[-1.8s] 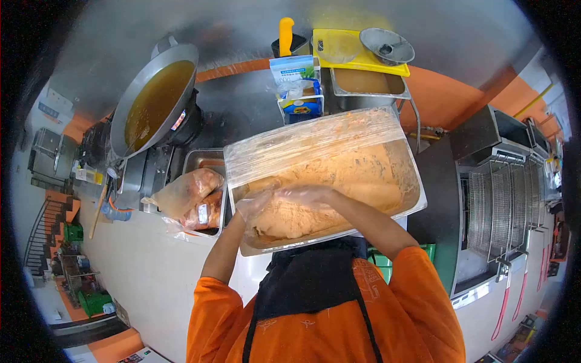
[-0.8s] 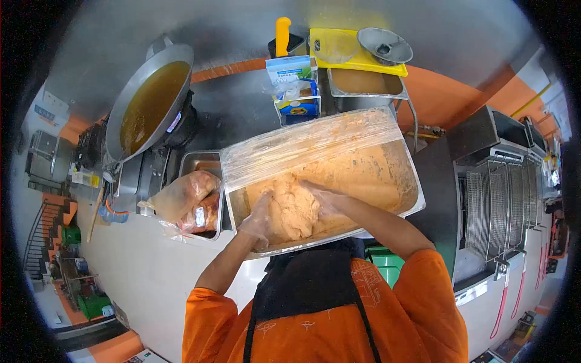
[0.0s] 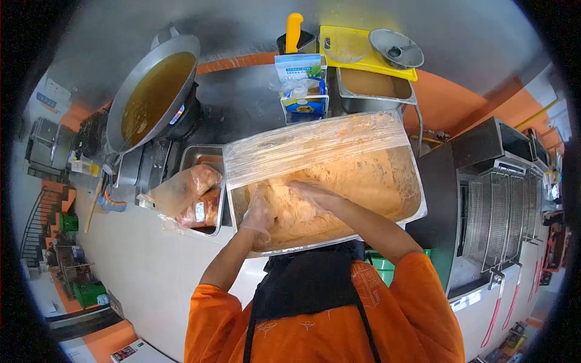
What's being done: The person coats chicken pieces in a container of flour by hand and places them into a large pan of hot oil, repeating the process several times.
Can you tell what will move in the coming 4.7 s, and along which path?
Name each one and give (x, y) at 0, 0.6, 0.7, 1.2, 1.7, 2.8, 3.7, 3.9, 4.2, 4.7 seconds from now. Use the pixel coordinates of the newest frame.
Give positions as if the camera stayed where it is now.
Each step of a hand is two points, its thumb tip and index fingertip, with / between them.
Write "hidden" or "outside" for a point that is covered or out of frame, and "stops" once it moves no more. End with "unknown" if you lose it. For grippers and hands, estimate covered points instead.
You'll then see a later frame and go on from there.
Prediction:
left hand: (261, 182)/(276, 180) (279, 183)/(276, 179) (280, 182)/(277, 177) (276, 175)/(272, 170) (273, 165)/(267, 160) (269, 180)/(270, 180) (267, 193)/(279, 197) (271, 197)/(281, 199) (294, 224)/(295, 222) (265, 177)/(261, 179)
right hand: (294, 181)/(289, 182) (304, 170)/(302, 164) (301, 165)/(298, 163) (301, 172)/(298, 171) (303, 162)/(303, 151) (361, 183)/(362, 180) (308, 212)/(311, 209) (314, 203)/(319, 201) (312, 224)/(316, 222) (320, 158)/(320, 149)

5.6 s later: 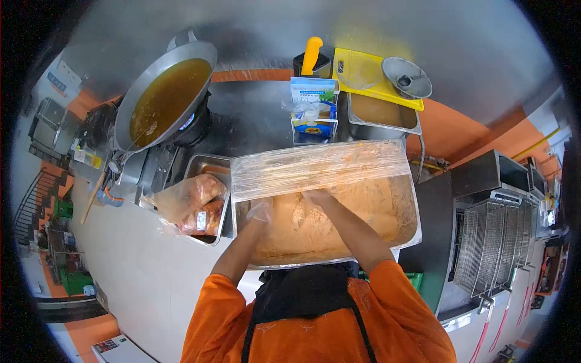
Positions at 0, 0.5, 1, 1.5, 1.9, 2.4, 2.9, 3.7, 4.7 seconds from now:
left hand: (267, 185)/(269, 183) (267, 181)/(263, 176) (273, 195)/(272, 192) (264, 204)/(273, 203) (257, 202)/(267, 203) (266, 207)/(274, 204) (268, 211)/(266, 213) (264, 220)/(263, 212) (268, 198)/(265, 192)
right hand: (299, 184)/(302, 174) (301, 185)/(301, 176) (303, 199)/(307, 198) (330, 206)/(337, 204) (292, 200)/(289, 206) (298, 195)/(292, 202) (299, 196)/(301, 199) (314, 204)/(315, 207) (304, 168)/(302, 164)

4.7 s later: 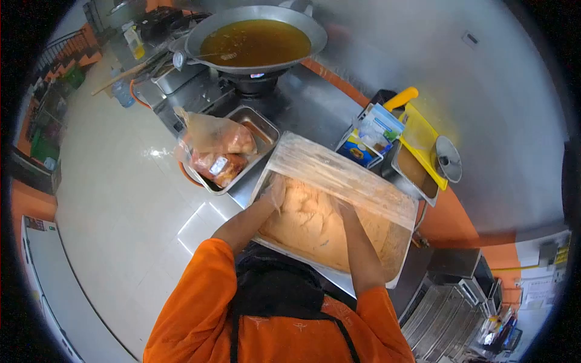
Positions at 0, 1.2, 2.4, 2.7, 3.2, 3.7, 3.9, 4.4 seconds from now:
flour-coated chicken piece: hidden hidden (281, 191) (282, 196) (291, 213) stops
flour-coated chicken piece: hidden hidden (317, 219) (325, 225) (321, 220) (321, 226) (322, 225) (349, 236)
left hand: (285, 184)/(284, 178) (283, 197)/(286, 189) (271, 189)/(273, 186) (272, 194)/(272, 189) (284, 218)/(283, 205) (295, 226)/(290, 219) (286, 220)/(287, 213) (299, 201)/(292, 201)
right hand: (335, 178)/(333, 174) (327, 217)/(338, 214) (320, 221)/(324, 225) (327, 225)/(332, 228) (317, 217)/(333, 221) (316, 225)/(330, 224) (320, 226)/(333, 226) (347, 228)/(351, 233)

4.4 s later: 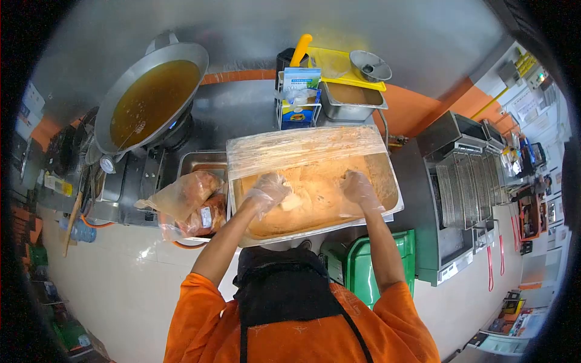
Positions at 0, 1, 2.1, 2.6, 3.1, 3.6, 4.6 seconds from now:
flour-coated chicken piece: (290, 200) hidden (152, 119) (160, 109) stops
flour-coated chicken piece: (345, 181) hidden (161, 105) (161, 90) hidden hidden hidden
left hand: (289, 189)/(283, 193) (320, 182)/(321, 180) (147, 99)/(147, 104) (152, 96)/(153, 100) (273, 187)/(267, 187) (278, 180)/(279, 178) (270, 203)/(264, 201)
right hand: (339, 178)/(344, 178) (328, 181)/(329, 177) (160, 93)/(160, 91) (167, 84)/(165, 84) (306, 189)/(305, 183) (291, 171)/(285, 174) (301, 200)/(305, 192)

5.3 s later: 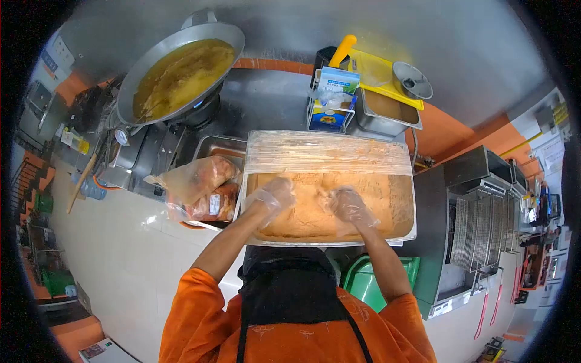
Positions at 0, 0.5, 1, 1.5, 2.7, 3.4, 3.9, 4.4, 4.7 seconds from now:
flour-coated chicken piece: (325, 199) (338, 191) (330, 186) (171, 71) (150, 76) hidden hidden hidden hidden
flour-coated chicken piece: (289, 198) (257, 173) (210, 135) (154, 88) (134, 84) hidden hidden hidden hidden
flour-coated chicken piece: hidden hidden hidden hidden hidden hidden (303, 195) (327, 192) (332, 189)
left hand: (292, 192)/(285, 190) (309, 181)/(304, 180) (315, 175)/(309, 176) (189, 51)/(185, 55) (182, 99)/(184, 99) (288, 175)/(285, 180) (287, 189)/(288, 178) (289, 192)/(288, 178) (299, 186)/(291, 171)
right hand: (334, 196)/(337, 196) (339, 188)/(342, 186) (344, 179)/(346, 180) (221, 44)/(223, 41) (228, 84)/(235, 85) (310, 180)/(309, 176) (310, 203)/(311, 202) (337, 200)/(337, 196) (343, 194)/(345, 193)

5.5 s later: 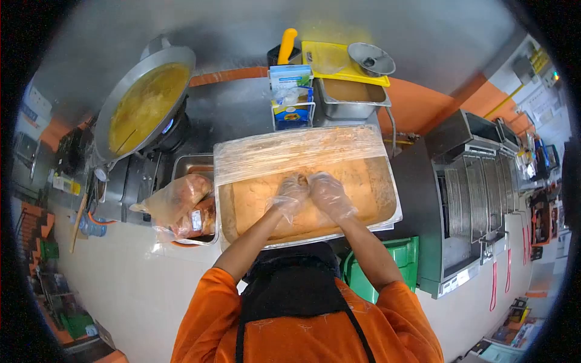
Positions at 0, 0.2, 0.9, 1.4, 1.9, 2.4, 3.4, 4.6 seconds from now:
flour-coated chicken piece: hidden hidden (335, 180) (350, 180) hidden hidden (134, 102) hidden
flour-coated chicken piece: (302, 181) (292, 192) (307, 177) (305, 179) (306, 187) (299, 198) (122, 109) hidden
left hand: (310, 183)/(305, 175) (296, 195)/(291, 188) (313, 182)/(309, 178) (301, 177)/(312, 169) (300, 183)/(316, 175) (308, 186)/(319, 179) (117, 90)/(119, 85) (259, 192)/(252, 190)
right hand: (317, 185)/(317, 178) (337, 181)/(336, 177) (342, 177)/(341, 176) (353, 176)/(351, 175) (333, 178)/(335, 173) (318, 179)/(320, 177) (128, 83)/(133, 78) (296, 177)/(300, 168)

